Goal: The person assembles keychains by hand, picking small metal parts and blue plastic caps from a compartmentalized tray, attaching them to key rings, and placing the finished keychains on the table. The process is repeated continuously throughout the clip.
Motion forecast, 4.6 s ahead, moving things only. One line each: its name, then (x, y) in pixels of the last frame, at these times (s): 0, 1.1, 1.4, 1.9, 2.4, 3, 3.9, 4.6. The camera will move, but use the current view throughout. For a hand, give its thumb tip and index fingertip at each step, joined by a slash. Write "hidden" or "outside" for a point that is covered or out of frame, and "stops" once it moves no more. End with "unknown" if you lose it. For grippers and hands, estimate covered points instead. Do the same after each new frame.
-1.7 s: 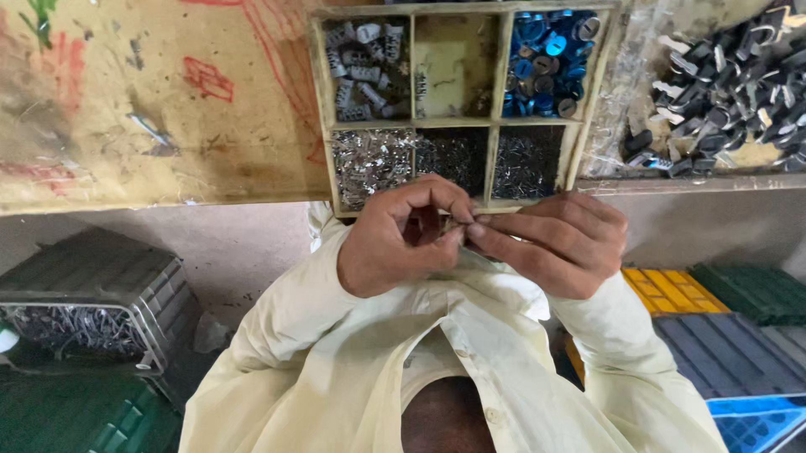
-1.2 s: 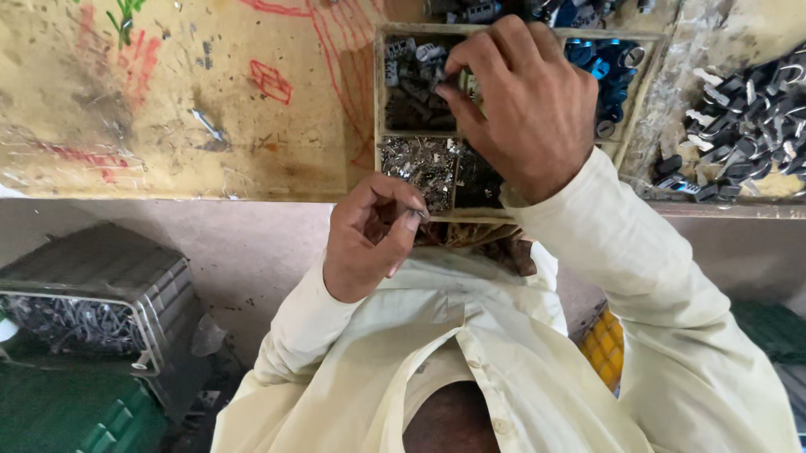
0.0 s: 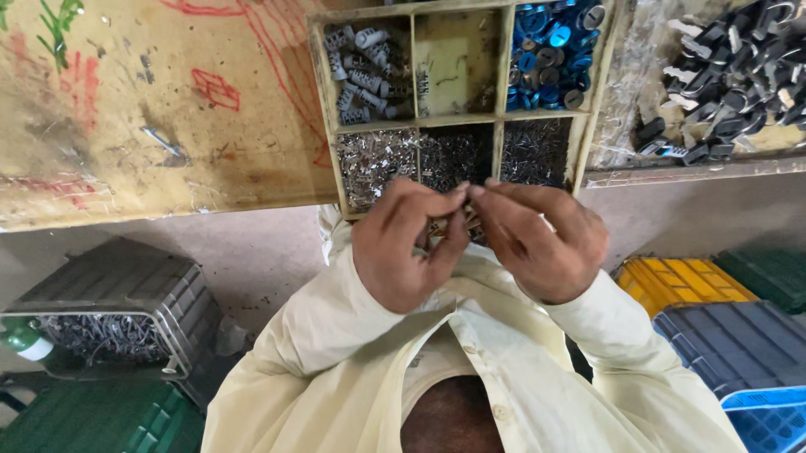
grey lock cylinder: hidden (487, 220) (470, 217) (467, 204) (475, 215) (485, 228) (427, 307) hidden
blue cap: hidden (522, 160) (492, 208) (480, 208) (501, 257) (502, 233) hidden hidden
black-headed keys on a ring: (652, 136) (652, 136) (652, 136) (652, 136) (652, 136) (573, 233) hidden hidden
left hand: (462, 228)/(452, 205) (472, 238)/(489, 202) (456, 228)/(486, 204) (459, 225)/(467, 190) (486, 278)/(495, 240) (488, 241)/(501, 215) (415, 313)/(409, 283) (381, 202)/(376, 189)
right hand: (489, 203)/(491, 193) (532, 156)/(533, 140) (499, 215)/(508, 213) (498, 215)/(497, 198) (521, 251)/(509, 221) (552, 242)/(567, 217) (476, 315)/(448, 302) (461, 192)/(465, 178)

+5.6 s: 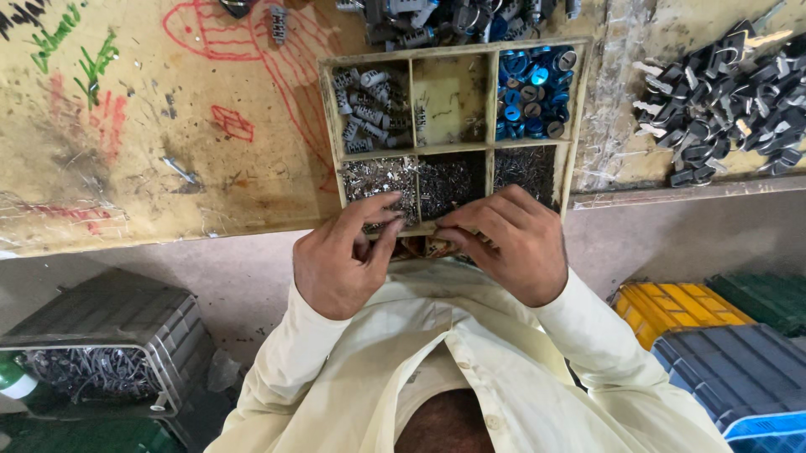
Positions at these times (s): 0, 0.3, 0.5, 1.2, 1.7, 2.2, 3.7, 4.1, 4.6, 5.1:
left hand: (396, 225)/(393, 205) (438, 240)/(443, 225) (464, 236)/(475, 220) (455, 246)/(463, 229) (456, 238)/(462, 220) (456, 243)/(460, 222) (493, 231)/(499, 218) (411, 269)/(414, 254) (342, 236)/(340, 224) (355, 231)/(348, 216)
right hand: (446, 237)/(451, 221) (472, 243)/(481, 236) (507, 218)/(501, 224) (487, 226)/(490, 233) (496, 218)/(493, 227) (478, 231)/(490, 228) (506, 229)/(529, 229) (438, 265)/(430, 253) (336, 103)/(335, 96) (399, 139)/(387, 112)

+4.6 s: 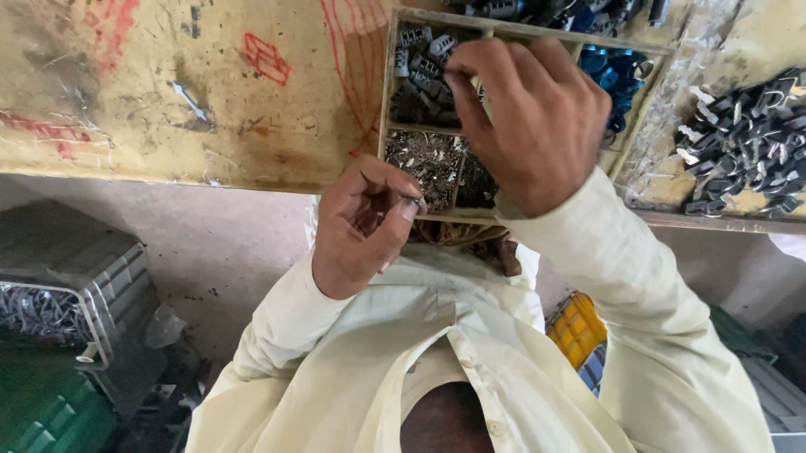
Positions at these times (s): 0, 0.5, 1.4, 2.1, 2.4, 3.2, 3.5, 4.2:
grey lock cylinder: hidden (461, 80) (500, 224) (507, 216) (538, 224) (548, 221) (557, 210) (573, 249)
blue cap: hidden hidden hidden hidden hidden (537, 216) (545, 223) (579, 258)
left hand: (409, 209)/(409, 196) (425, 207)/(421, 189) (488, 236)/(473, 217) (486, 244)/(499, 220) (513, 245)/(534, 218) (525, 238)/(542, 208) (525, 238)/(548, 207) (535, 268)/(557, 244)
right hand: (450, 63)/(460, 54) (488, 118)/(492, 87) (521, 226)/(518, 219) (570, 185)/(581, 169) (609, 134)/(613, 126) (546, 229)/(566, 217) (545, 236)/(553, 228) (740, 151)/(764, 151)

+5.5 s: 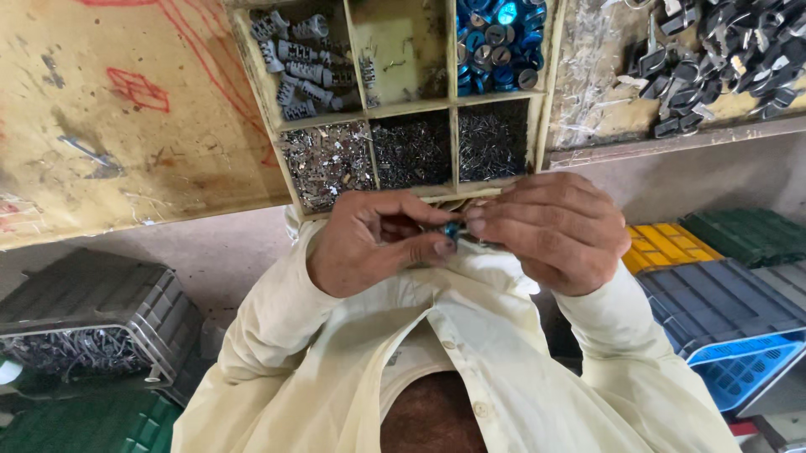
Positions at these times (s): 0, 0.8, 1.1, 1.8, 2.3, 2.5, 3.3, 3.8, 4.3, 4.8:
blue cap: (450, 230) (561, 129) (616, 80) stops
black-headed keys on a ring: (476, 226) (574, 132) (612, 95) stops
left hand: (439, 248)/(449, 225) (347, 196)/(340, 181) (349, 200)/(342, 188) (367, 211)/(368, 193) (397, 210)/(392, 181) (415, 214)/(422, 193) (413, 215)/(417, 197) (406, 219)/(414, 196) (410, 220)/(416, 204) (449, 210)/(466, 201)
right hand: (488, 227)/(484, 223) (584, 114)/(583, 92) (416, 177)/(411, 162) (422, 199)/(420, 154) (451, 201)/(472, 156) (462, 195)/(480, 152) (448, 200)/(458, 181) (444, 203)/(461, 181) (477, 158)/(483, 144) (467, 215)/(485, 208)

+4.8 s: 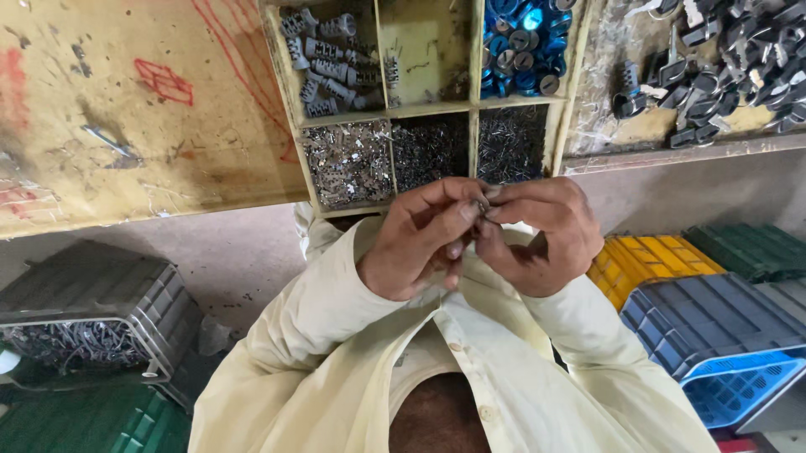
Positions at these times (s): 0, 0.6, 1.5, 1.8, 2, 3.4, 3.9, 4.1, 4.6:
grey lock cylinder: hidden hidden hidden (301, 61) (411, 235) (461, 243) (442, 218) (454, 224) (448, 213)
blue cap: hidden hidden hidden hidden hidden hidden hidden (478, 186) (463, 197)
left hand: (470, 210)/(487, 202) (452, 202)/(467, 192) (319, 221)/(324, 207) (321, 216)/(311, 200) (370, 255)/(370, 236) (448, 264)/(441, 240) (431, 248)/(444, 213) (436, 244)/(461, 208) (438, 228)/(451, 198)
right hand: (487, 217)/(507, 210) (471, 203)/(497, 192) (322, 164)/(309, 142) (328, 86)/(320, 65) (416, 251)/(402, 222) (438, 248)/(456, 242) (522, 58)/(534, 56) (491, 185)/(507, 181) (475, 209)/(500, 180)

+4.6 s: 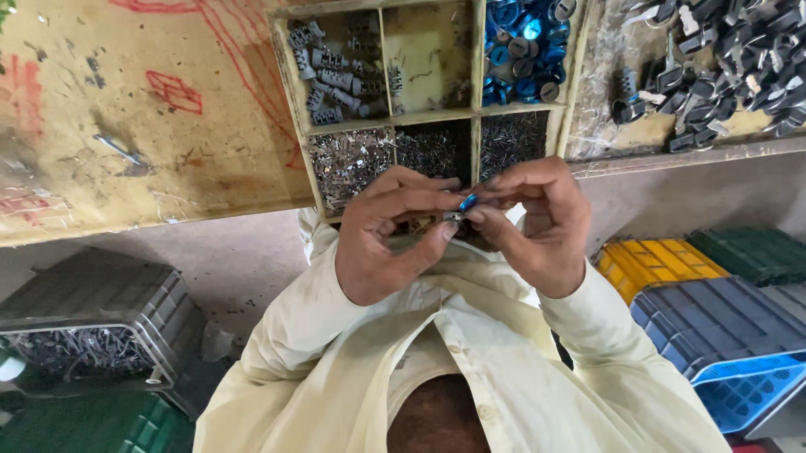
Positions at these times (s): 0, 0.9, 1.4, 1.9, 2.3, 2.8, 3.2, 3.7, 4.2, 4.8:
grey lock cylinder: (628, 83) (628, 83) (582, 256) (487, 280) (474, 276) (485, 350) hidden hidden hidden hidden
blue cap: (632, 97) (632, 97) (590, 235) (494, 267) (480, 259) (483, 336) hidden hidden hidden hidden
black-headed keys on a ring: (627, 111) (627, 111) (585, 221) (497, 248) (477, 240) (474, 320) hidden hidden hidden hidden
grey lock cylinder: (453, 218) (481, 237) (488, 229) (456, 240) (430, 249) hidden hidden hidden hidden hidden
blue cap: (467, 203) (499, 243) (507, 232) (451, 243) hidden hidden hidden hidden hidden hidden
left hand: (444, 233)/(456, 203) (487, 260)/(497, 222) (489, 245)/(507, 220) (442, 254)/(453, 231) (427, 266)/(424, 234) (420, 354)/(446, 281) (363, 199)/(354, 177) (367, 218)/(352, 207) (377, 217)/(378, 198) (439, 211)/(446, 192)
right hand: (480, 214)/(504, 186) (596, 136)/(627, 129) (605, 236)/(610, 192) (517, 252)/(498, 237) (503, 251)/(477, 220) (502, 322)/(452, 319) (450, 169)/(450, 142) (444, 191)/(444, 178) (444, 202)/(452, 191) (486, 200)/(488, 195)

